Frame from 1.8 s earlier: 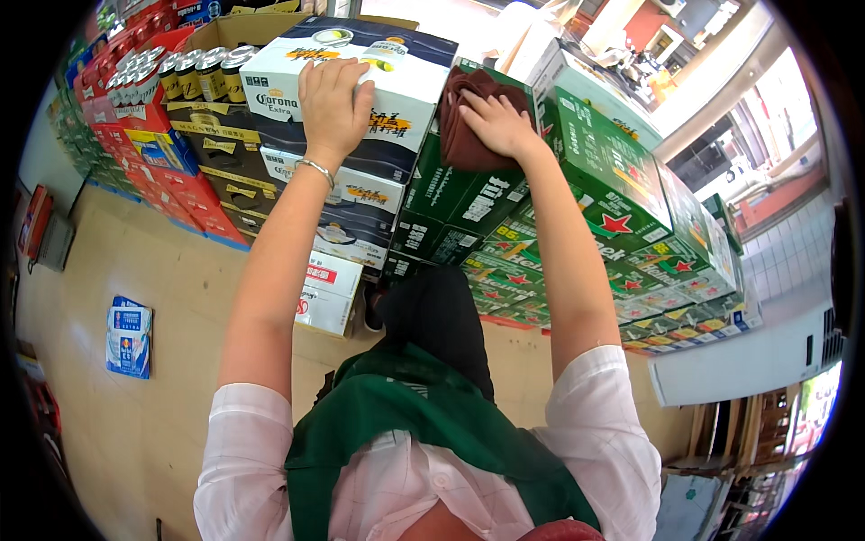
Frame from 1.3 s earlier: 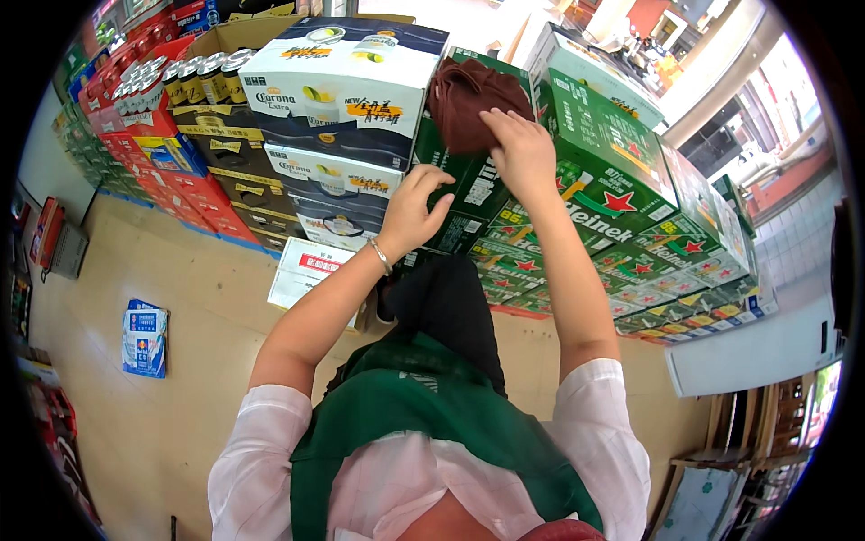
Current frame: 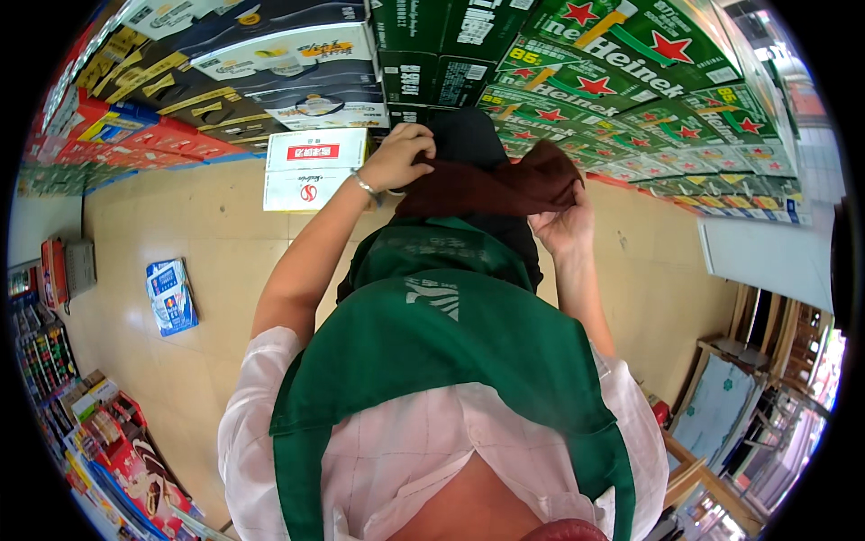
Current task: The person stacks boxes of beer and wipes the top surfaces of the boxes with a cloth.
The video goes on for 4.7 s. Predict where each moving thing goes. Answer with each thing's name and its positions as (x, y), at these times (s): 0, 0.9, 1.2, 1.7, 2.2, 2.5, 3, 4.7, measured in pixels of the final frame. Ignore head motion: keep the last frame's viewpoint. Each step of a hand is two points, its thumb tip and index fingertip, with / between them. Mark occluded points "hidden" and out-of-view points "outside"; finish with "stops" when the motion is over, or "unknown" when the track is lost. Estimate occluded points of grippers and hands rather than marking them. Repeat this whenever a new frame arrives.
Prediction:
brown cleaning cloth: (489, 187) (440, 145) (389, 136) (360, 129) (364, 116) outside outside hidden
left hand: (425, 167)/(427, 154) (413, 121)/(419, 99) (391, 103)/(393, 85) (343, 102)/(336, 84) (337, 82)/(323, 63) unknown
right hand: (583, 180)/(548, 165) (519, 170)/(505, 144) (491, 160)/(486, 153) (442, 161)/(453, 122) (458, 133)/(447, 104) unknown

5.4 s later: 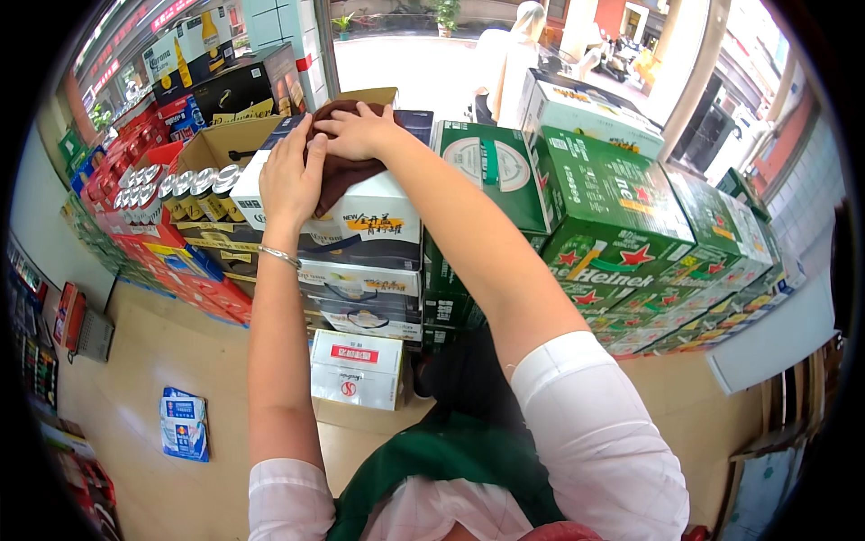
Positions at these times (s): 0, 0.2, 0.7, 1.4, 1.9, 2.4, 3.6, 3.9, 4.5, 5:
brown cleaning cloth: (346, 156) (354, 149) (388, 184) (537, 137) (456, 147) (463, 135) (456, 144) (458, 144) (463, 177) (469, 210)
left hand: (318, 138)/(305, 118) (315, 139)/(309, 121) (386, 152)/(362, 133) (496, 201)/(478, 172) (505, 204)/(472, 176) (500, 205)/(489, 174) (499, 206)/(488, 183) (503, 202)/(493, 189) (494, 247)/(498, 219) (473, 285)/(481, 253)
right hand: (311, 146)/(318, 124) (323, 138)/(342, 115) (379, 198)/(378, 158) (540, 144)/(552, 117) (457, 145)/(462, 133) (464, 131)/(476, 122) (450, 139)/(459, 125) (450, 144)/(456, 129) (462, 182)/(470, 174) (482, 219)/(493, 194)

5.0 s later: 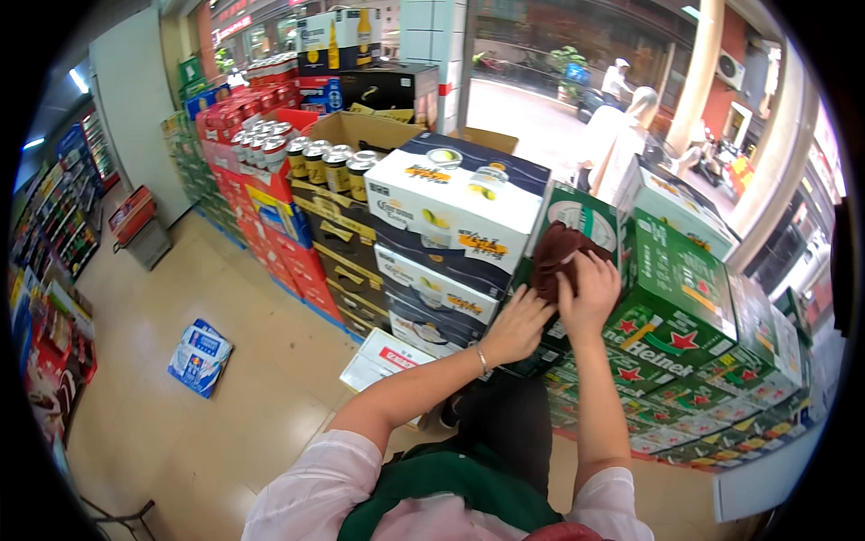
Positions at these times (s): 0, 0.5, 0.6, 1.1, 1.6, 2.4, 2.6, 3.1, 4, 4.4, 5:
brown cleaning cloth: (558, 260) (563, 233) (564, 235) (563, 239) (573, 284) (525, 357) (454, 368) (373, 297) (519, 279) (366, 244) (415, 296)
left hand: (538, 330)/(554, 303) (549, 307)/(570, 275) (543, 308)/(568, 280) (552, 308)/(564, 277) (550, 315)/(559, 281) (488, 339)/(502, 334) (455, 361)/(478, 350) (402, 280)/(385, 253) (521, 303)/(510, 281) (388, 244)/(365, 245) (428, 285)/(408, 282)
right hand: (567, 270)/(582, 252) (575, 229)/(584, 223) (575, 232)/(583, 226) (571, 242)/(581, 239) (567, 305)/(594, 287) (526, 366)/(536, 340) (466, 394)/(477, 353) (581, 261)/(585, 250) stops

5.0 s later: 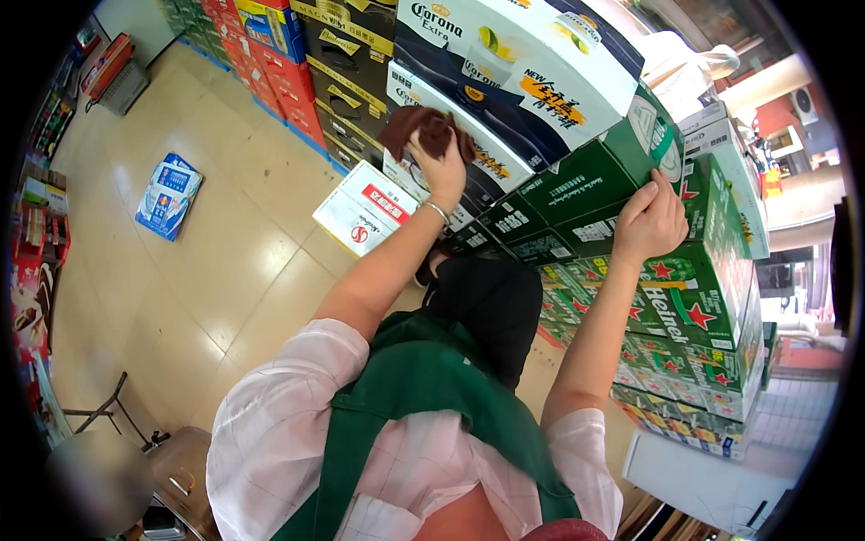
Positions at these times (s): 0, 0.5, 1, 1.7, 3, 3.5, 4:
brown cleaning cloth: (427, 135) (505, 166) (435, 167) (412, 184) (462, 196) (395, 205) (401, 191)
left hand: (447, 126)/(421, 117) (531, 201)/(527, 170) (444, 176)/(418, 147) (401, 170)/(410, 177) (461, 192)/(462, 190) (385, 194)/(392, 198) (401, 181)/(403, 175)

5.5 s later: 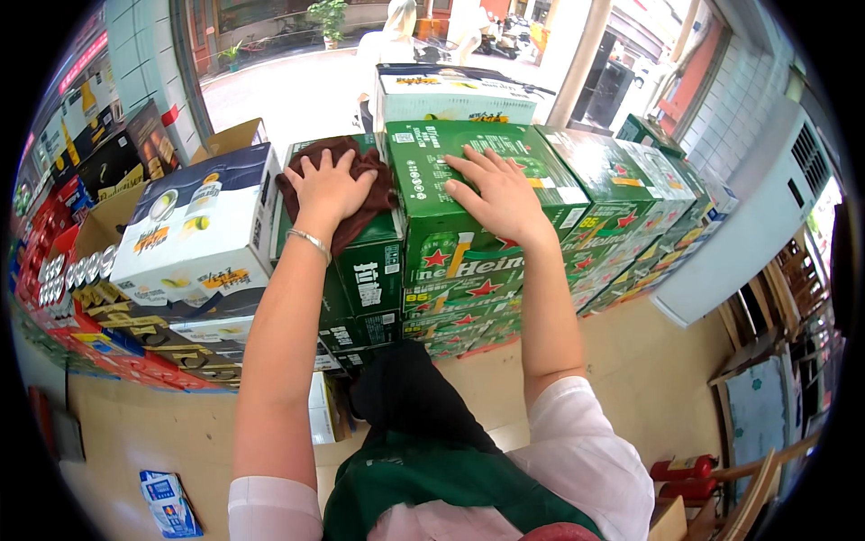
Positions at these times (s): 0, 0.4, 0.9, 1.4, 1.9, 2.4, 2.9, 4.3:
brown cleaning cloth: (341, 192) (336, 164) (335, 172) (341, 214) stops
left hand: (373, 175)/(349, 152) (365, 155)/(347, 133) (369, 171)/(348, 146) (372, 215)/(359, 182) (375, 213)/(360, 181) (377, 214)/(359, 181) stops
right hand: (449, 186)/(454, 157) (445, 192)/(454, 159) (441, 189)/(452, 157) (611, 157)/(614, 154) (545, 124)/(538, 115) (500, 142)/(495, 133) (501, 150)/(497, 143) (508, 151)/(501, 145)

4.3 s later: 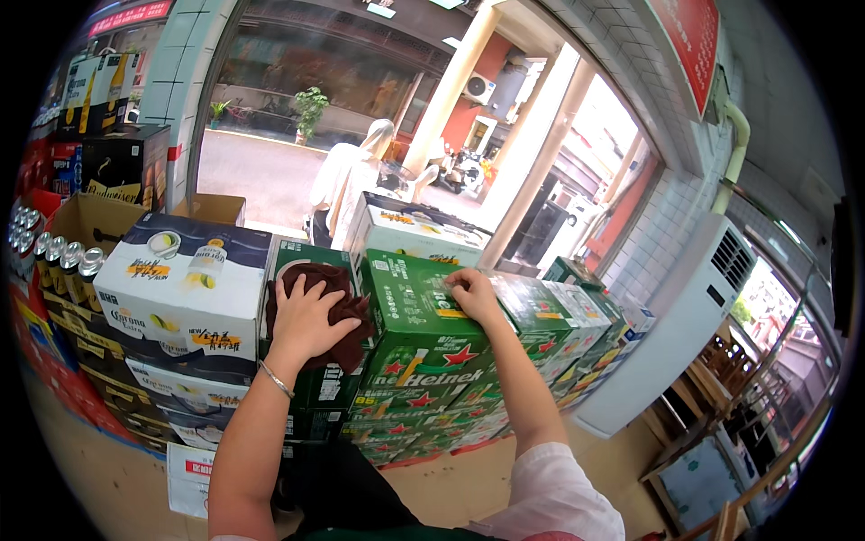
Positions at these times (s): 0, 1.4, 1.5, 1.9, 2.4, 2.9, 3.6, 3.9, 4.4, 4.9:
brown cleaning cloth: (320, 314) (324, 311) (324, 307) (324, 281) (321, 277) (317, 301) (326, 332) (330, 295) (319, 271) (317, 285)
left hand: (357, 325)/(341, 295) (353, 314)/(342, 290) (354, 309)/(343, 286) (352, 283)/(338, 260) (349, 279)/(332, 256) (353, 310)/(334, 281) (353, 328)/(350, 300) (352, 294)/(344, 270) (345, 272)/(337, 251) (343, 297)/(338, 274)

